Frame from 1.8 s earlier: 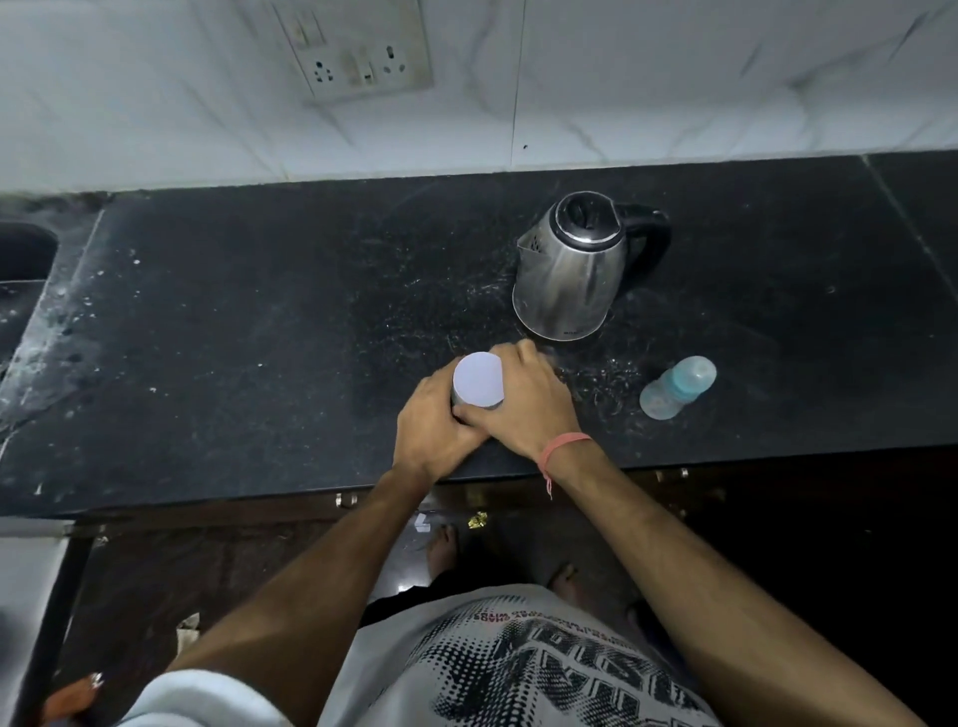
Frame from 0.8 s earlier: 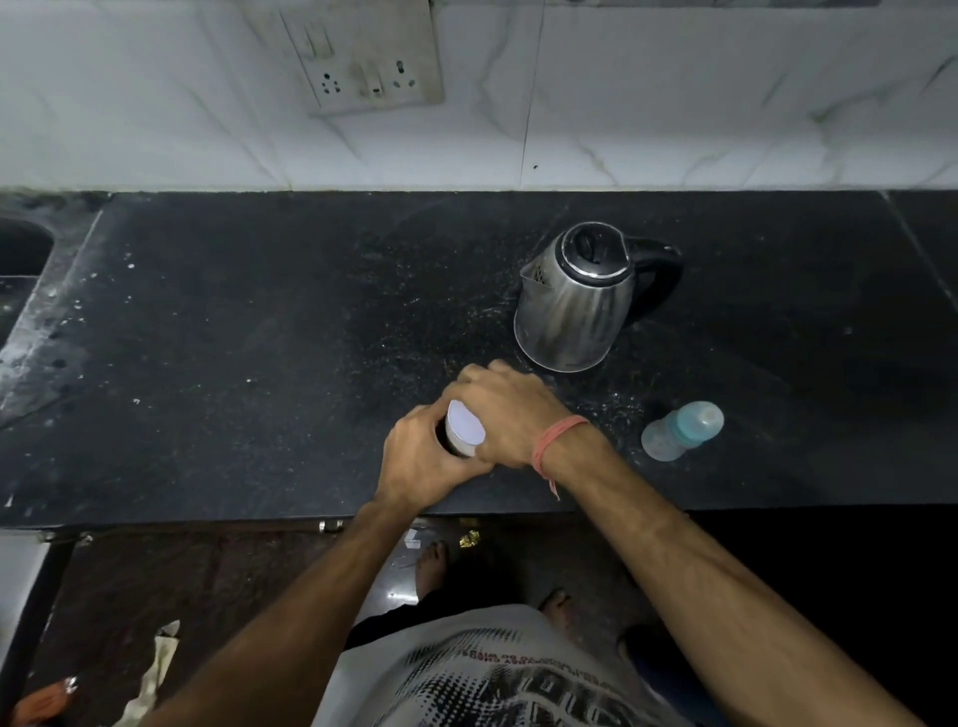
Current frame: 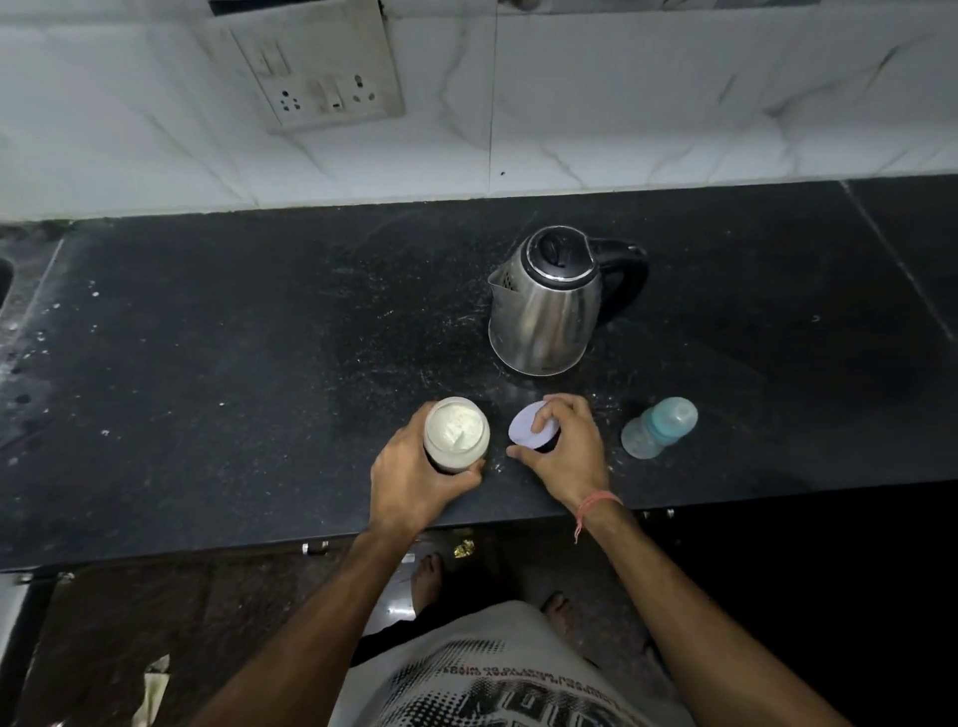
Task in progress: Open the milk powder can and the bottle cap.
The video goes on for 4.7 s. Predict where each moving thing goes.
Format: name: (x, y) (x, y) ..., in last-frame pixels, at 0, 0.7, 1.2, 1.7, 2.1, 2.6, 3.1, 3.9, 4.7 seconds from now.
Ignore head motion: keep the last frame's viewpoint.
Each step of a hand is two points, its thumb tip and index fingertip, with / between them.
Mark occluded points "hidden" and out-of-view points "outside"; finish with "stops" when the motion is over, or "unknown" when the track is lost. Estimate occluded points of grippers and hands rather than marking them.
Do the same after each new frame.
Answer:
clear baby bottle: (644, 435) (642, 431) (641, 428) (623, 424) (621, 430) (617, 432) (618, 433) (610, 432) (610, 430)
clear dome bottle cap: (675, 415) (675, 415) (672, 415) (654, 401) (675, 396) (697, 435) (703, 438) hidden hidden
teal bottle ring with nipple: (662, 426) (659, 424) (657, 423) (640, 412) stops
left hand: (485, 465)/(450, 404) (570, 431)/(511, 326) (674, 440)/(673, 392) (652, 421)/(653, 399) (661, 440)/(649, 395) (657, 438)/(639, 393) (658, 439)/(636, 394) (643, 438)/(637, 404) (640, 434)/(635, 411)
right hand: (509, 456)/(537, 431) (583, 401)/(601, 362) (654, 425)/(681, 391) (641, 413)/(656, 378) (665, 413)/(667, 371) (688, 443)/(696, 420) (689, 436)/(697, 391) (631, 416)/(649, 390) (639, 420)/(652, 398)

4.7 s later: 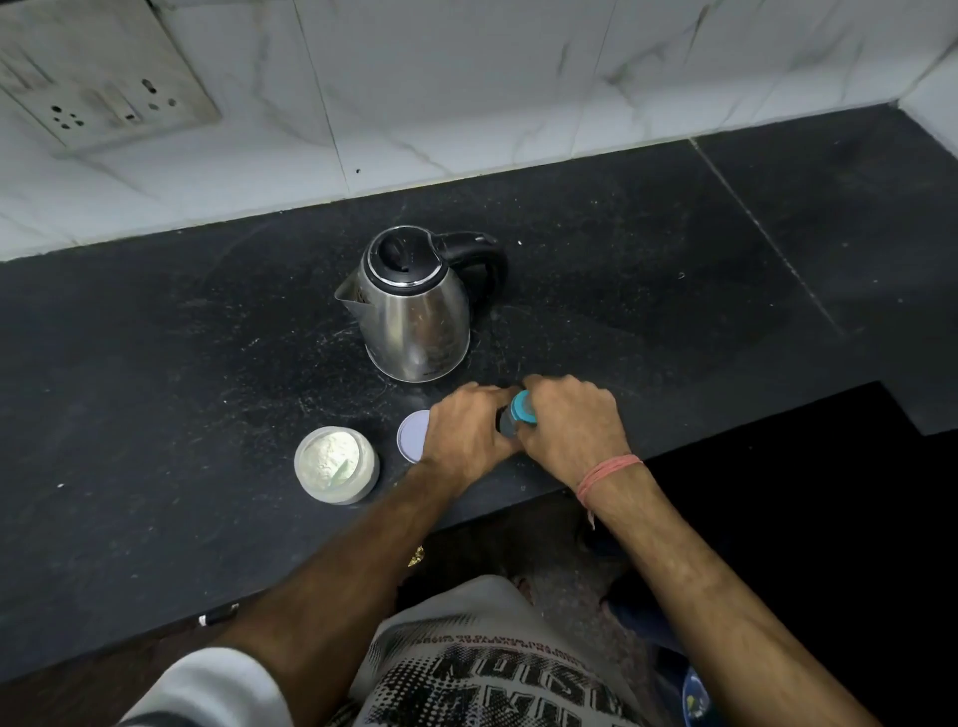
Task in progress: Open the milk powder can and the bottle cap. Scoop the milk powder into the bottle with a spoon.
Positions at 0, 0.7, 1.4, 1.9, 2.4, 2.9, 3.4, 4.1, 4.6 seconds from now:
teal bottle ring with nipple: (524, 408) (519, 408) (515, 408) (523, 421) (527, 419) (539, 403) (561, 471) (552, 463) (552, 463)
left hand: (526, 425)/(520, 401) (517, 421)/(510, 414) (518, 431)/(524, 411) (539, 446)/(527, 408) (536, 446)/(522, 416) (535, 449)/(527, 403) (535, 449)/(525, 400) (529, 462)/(520, 395) (393, 444)/(368, 406)
right hand: (517, 414)/(528, 389) (531, 425)/(514, 376) (511, 410)/(526, 388) (543, 435)/(494, 392) (534, 442)/(504, 414) (540, 432)/(522, 390) (545, 491)/(556, 450) (541, 477)/(582, 423) (444, 454)/(437, 429)

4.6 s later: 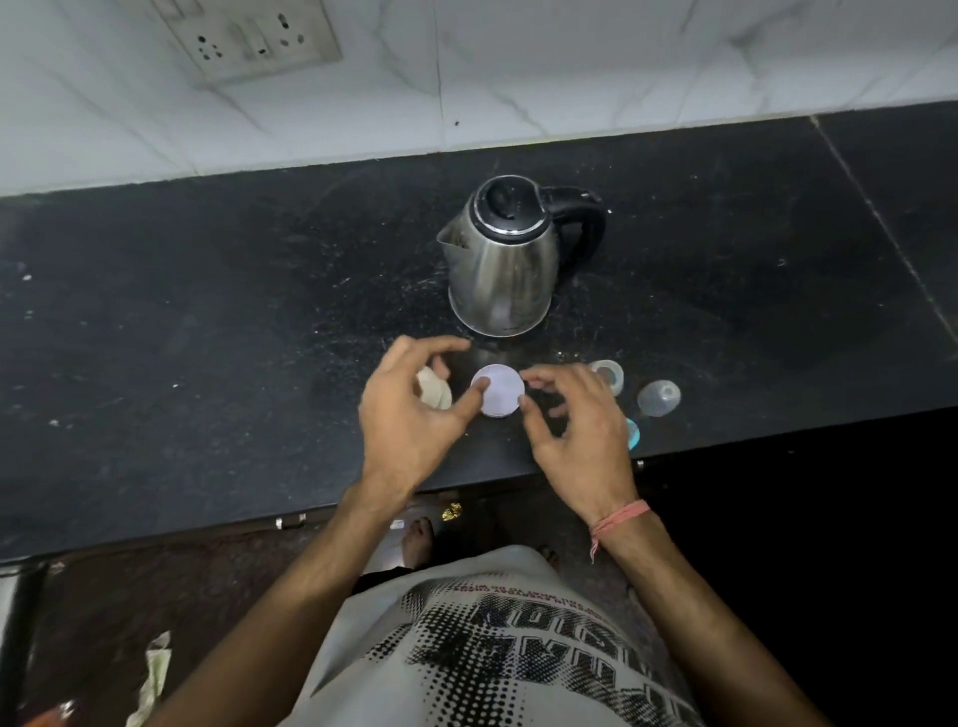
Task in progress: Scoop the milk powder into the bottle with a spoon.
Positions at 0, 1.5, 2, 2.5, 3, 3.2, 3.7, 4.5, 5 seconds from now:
milk powder jar: (431, 390) (406, 402) (414, 398) (416, 400) stops
pale green measuring spoon: hidden (424, 407) (412, 385) (423, 388) (422, 398) (421, 394) (421, 393) (453, 366) (629, 331)
left hand: (482, 384)/(465, 344) (451, 421)/(403, 368) (453, 416)/(403, 366) (455, 417)/(404, 369) (454, 416)/(405, 369) (455, 417)/(405, 369) (456, 415)/(403, 367) (482, 406)/(373, 335) (593, 383)/(536, 302)
right hand: (528, 402)/(525, 376) (436, 417)/(422, 430) (426, 385)/(417, 379) (439, 378)/(431, 375) (430, 391)/(422, 381) (439, 400)/(427, 389) (435, 390)/(430, 386) (488, 365)/(483, 357) (670, 344)/(670, 329)

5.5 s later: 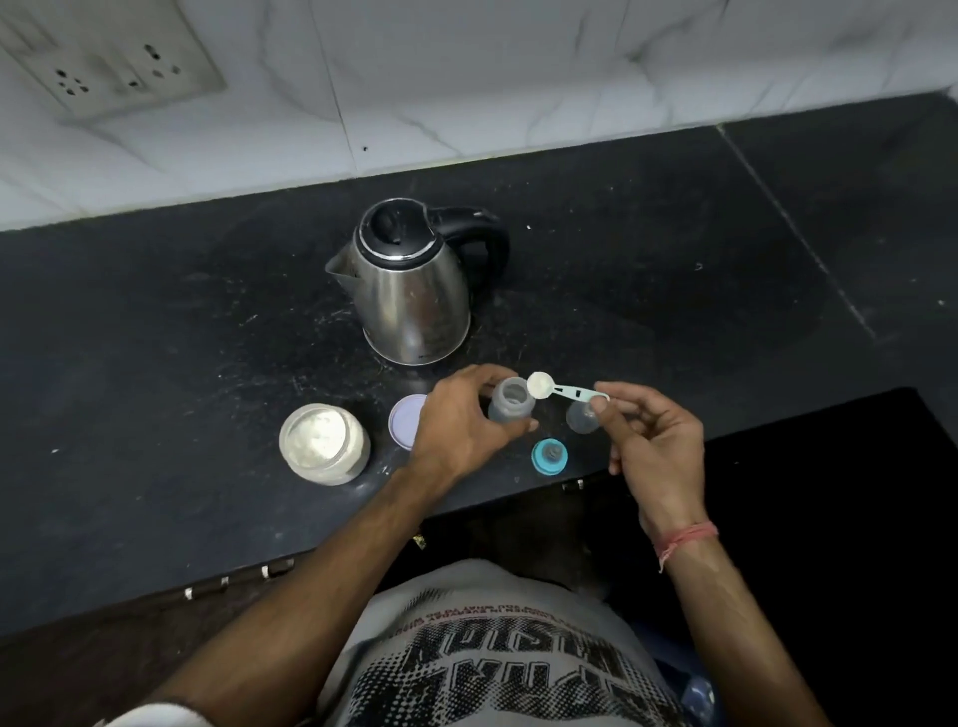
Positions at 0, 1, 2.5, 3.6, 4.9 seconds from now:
milk powder jar: (325, 444) (325, 444) (325, 444) (325, 444) (300, 446)
clear baby bottle: (510, 402) (498, 409) (497, 408) (480, 419) (480, 419)
pale green measuring spoon: (563, 390) (516, 398) (518, 394) (404, 369) (320, 436)
left hand: (537, 429)/(518, 386) (523, 429)/(499, 393) (522, 428)/(499, 392) (365, 449)/(274, 396) (355, 452)/(274, 382)
right hand: (600, 402)/(601, 390) (558, 400)/(544, 389) (550, 402)/(544, 390) (441, 366)/(439, 357) (325, 459)/(311, 427)

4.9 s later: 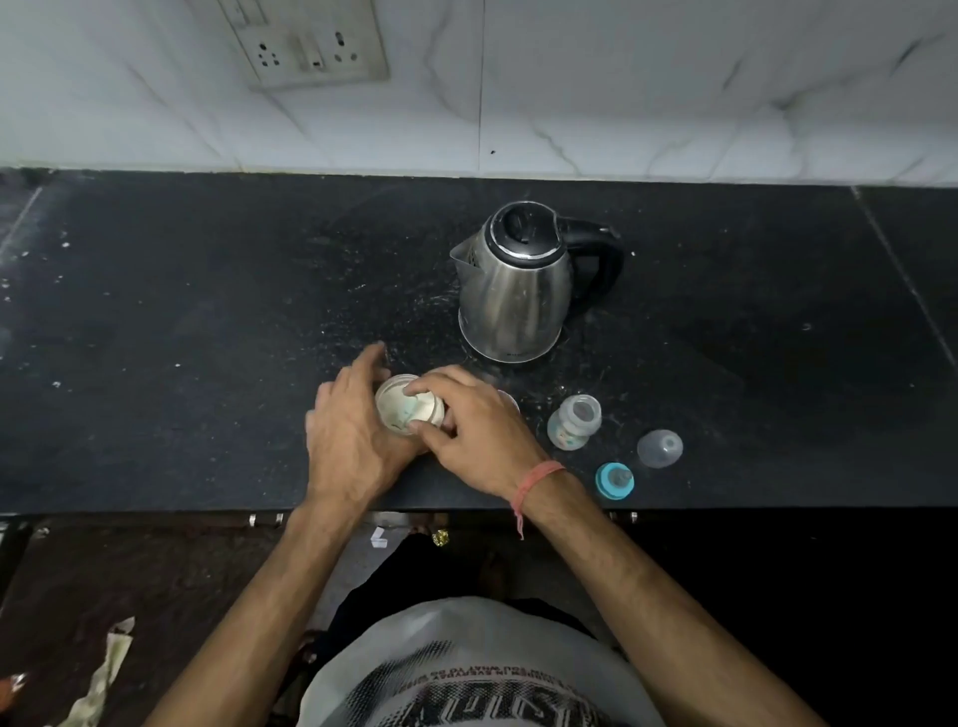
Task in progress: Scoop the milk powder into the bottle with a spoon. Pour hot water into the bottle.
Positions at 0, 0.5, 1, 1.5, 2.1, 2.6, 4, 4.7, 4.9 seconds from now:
milk powder jar: (406, 406) (426, 425) stops
clear baby bottle: (575, 421) (575, 421) (564, 398) (454, 330) (445, 339) (451, 345) stops
steel electric kettle: (516, 285) (516, 285) (516, 285) (516, 285) (538, 295) (550, 301) (543, 292) stops
left hand: (443, 426)/(381, 346) (589, 474)/(556, 373) (580, 413)/(567, 371) (476, 341)/(449, 305) (471, 350)/(444, 322) (480, 357)/(450, 333) stops
right hand: (415, 426)/(408, 394) (588, 402)/(592, 376) (596, 383)/(597, 373) (603, 201)/(606, 199) (573, 175)/(605, 229) (552, 168)/(582, 213) (505, 190)/(542, 205) stops

